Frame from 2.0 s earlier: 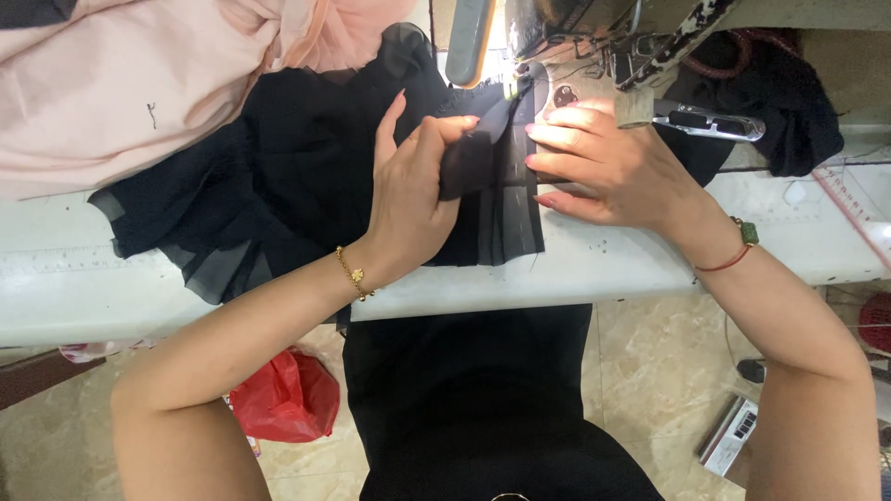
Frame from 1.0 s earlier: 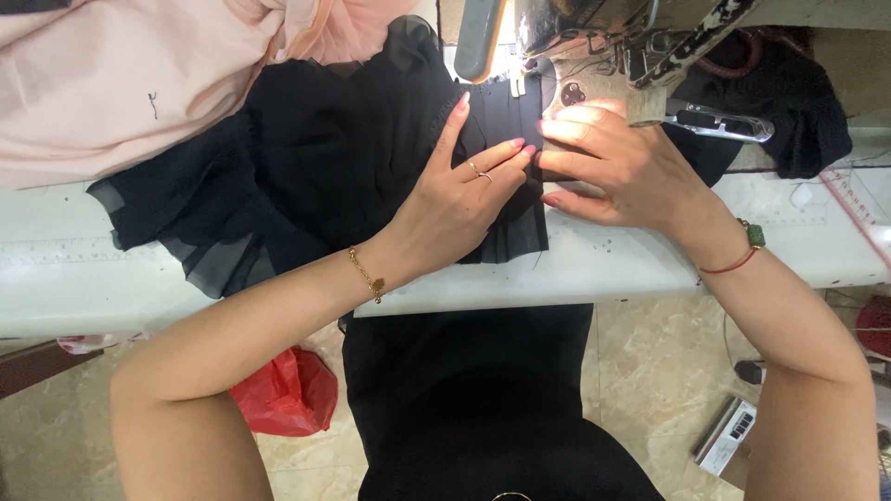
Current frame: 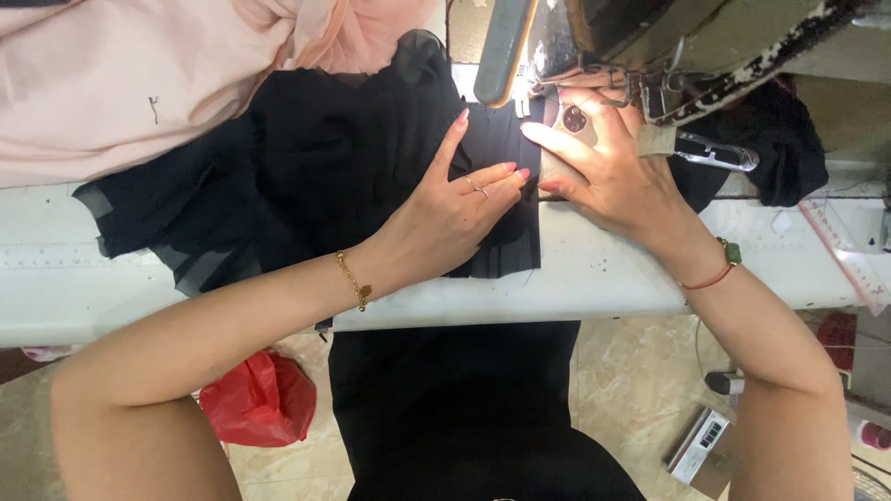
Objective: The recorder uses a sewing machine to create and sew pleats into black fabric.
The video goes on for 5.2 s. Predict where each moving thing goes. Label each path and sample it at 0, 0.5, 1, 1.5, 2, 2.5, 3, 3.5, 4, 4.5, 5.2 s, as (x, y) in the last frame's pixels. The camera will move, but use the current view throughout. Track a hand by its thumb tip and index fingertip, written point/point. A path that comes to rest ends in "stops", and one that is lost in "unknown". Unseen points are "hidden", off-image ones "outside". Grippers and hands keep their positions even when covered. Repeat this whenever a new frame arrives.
black pleated sheer fabric: (323, 175) (325, 173) (327, 173) (332, 170) (336, 165) stops
left hand: (500, 202)/(513, 187) (501, 202)/(515, 184) (497, 195)/(512, 179) (490, 183)/(518, 165) (485, 174)/(521, 154) (489, 184)/(510, 164) (481, 135)/(489, 116) (505, 164)/(502, 153) (491, 181)/(516, 166) (501, 174)/(514, 170) (495, 221)/(524, 180)
right hand: (537, 189)/(534, 132) (538, 187)/(532, 132) (538, 186)/(534, 132) (543, 186)/(533, 132) (550, 186)/(543, 130) (547, 214)/(551, 185) (547, 222)/(544, 191) (549, 226)/(549, 191) (548, 228)/(547, 193) (549, 228)/(546, 192) (551, 201)/(545, 149)

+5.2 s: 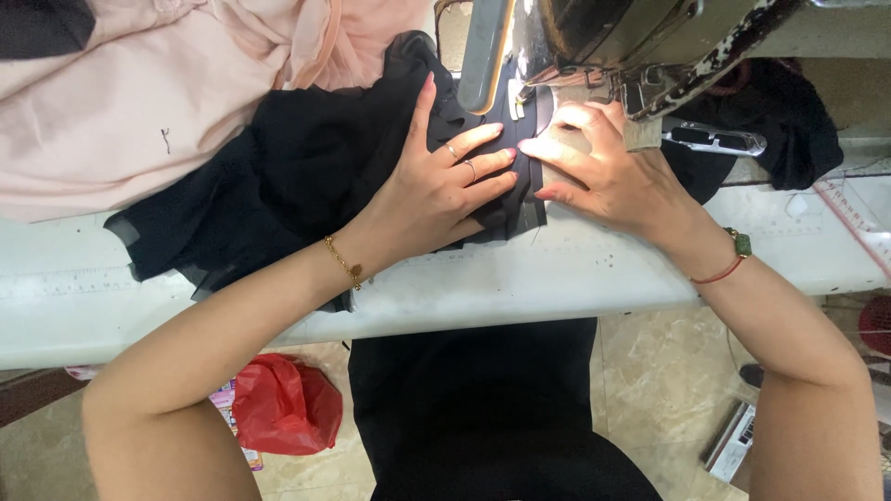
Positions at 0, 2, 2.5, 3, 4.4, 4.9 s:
black pleated sheer fabric: (326, 170) (331, 166) (354, 154) (344, 169) (325, 168) (326, 168)
left hand: (486, 222)/(510, 179) (480, 206)/(513, 169) (482, 203)/(525, 167) (488, 207)/(522, 170) (483, 199)/(500, 181) (490, 202)/(504, 184)

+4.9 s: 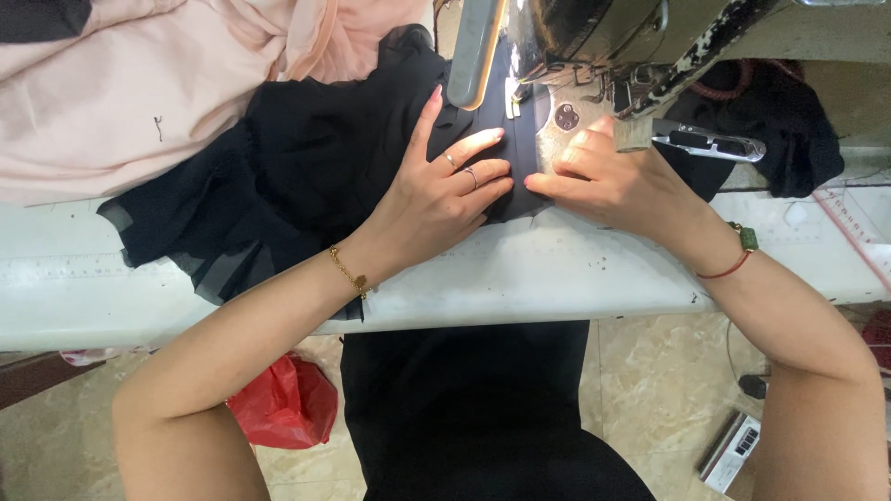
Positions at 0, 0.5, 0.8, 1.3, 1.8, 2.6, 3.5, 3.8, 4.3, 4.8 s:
left hand: (489, 203)/(504, 186) (488, 198)/(500, 185) (512, 243)/(514, 177) (513, 260)/(520, 183) (508, 259)/(526, 192) (504, 257)/(525, 197) (506, 254)/(528, 197) (510, 255)/(530, 199) (507, 254)/(528, 198) (499, 257)/(521, 204)
right hand: (555, 190)/(535, 183) (555, 191)/(534, 183) (553, 190)/(534, 181) (551, 172)/(542, 125) (552, 208)/(538, 159) (551, 215)/(542, 161) outside outside outside (578, 199)/(566, 150)

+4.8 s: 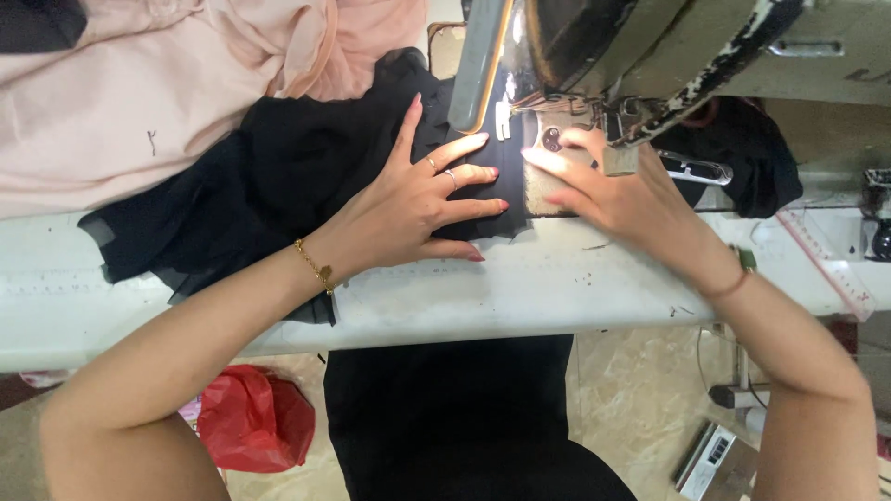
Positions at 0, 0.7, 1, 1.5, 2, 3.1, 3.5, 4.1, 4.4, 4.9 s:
left hand: (478, 262)/(499, 210) (477, 261)/(498, 210) (478, 261)/(501, 209) (477, 257)/(500, 202) (476, 248)/(502, 195) (480, 242)/(498, 197) (475, 207)/(493, 196) (473, 206)/(493, 198) (471, 215)/(493, 198) (484, 252)/(489, 194)
right hand: (554, 206)/(542, 158) (539, 211)/(519, 167) (538, 215)/(519, 166) (536, 216)/(517, 164) (535, 214)/(518, 163) (527, 209)/(521, 196) (522, 204)/(525, 194) (527, 210)/(518, 202) (525, 221)/(515, 212) (529, 230)/(517, 209)

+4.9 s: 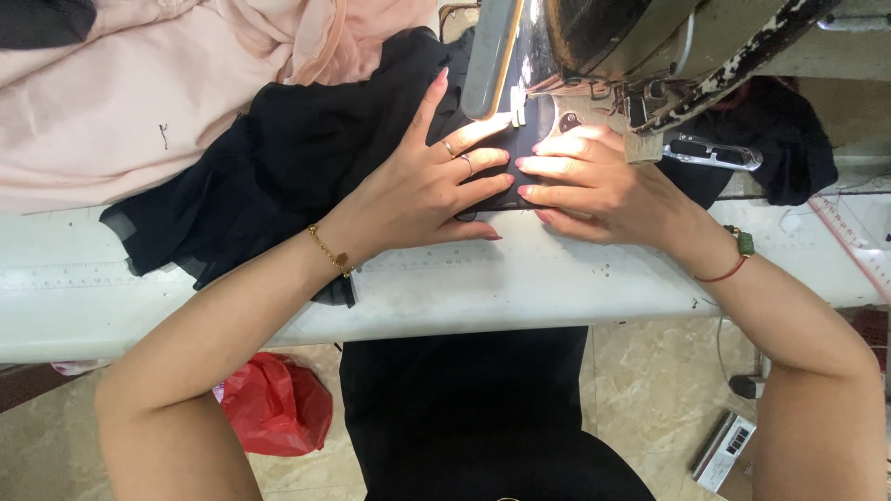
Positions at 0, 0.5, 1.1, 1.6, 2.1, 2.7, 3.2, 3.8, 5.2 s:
left hand: (495, 239)/(501, 179) (492, 236)/(507, 180) (491, 223)/(508, 166) (492, 195)/(507, 153) (499, 161)/(500, 152) (498, 161)/(501, 149) (495, 171)/(501, 156) (500, 219)/(504, 152) (496, 199)/(507, 131)
right hand: (541, 216)/(529, 194) (544, 214)/(532, 192) (544, 205)/(531, 178) (541, 196)/(529, 162) (532, 192)/(526, 150) (536, 166)/(532, 154) (534, 172)/(531, 155) (537, 181)/(524, 159) (541, 162)/(528, 140)

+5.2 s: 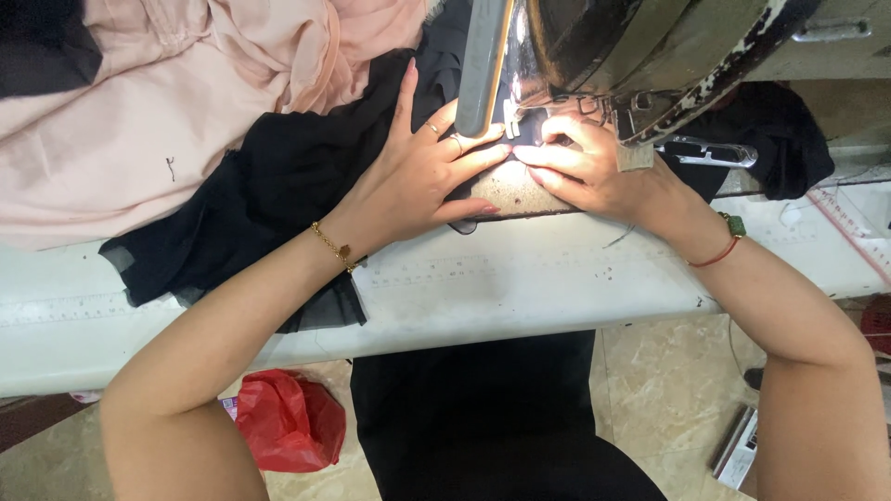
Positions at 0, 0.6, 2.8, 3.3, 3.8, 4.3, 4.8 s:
black pleated sheer fabric: (309, 181) (307, 171) (301, 189) (305, 206) (310, 203) (315, 201) (338, 216)
metal thread snips: (700, 153) (700, 153) (700, 153) (700, 153) (695, 158) (544, 166) (596, 176)
left hand: (497, 216)/(504, 150) (498, 204)/(505, 135) (485, 155)/(461, 67) (454, 142)/(438, 143) (455, 134)/(423, 158) (462, 154)/(433, 177) (457, 300)/(484, 271)

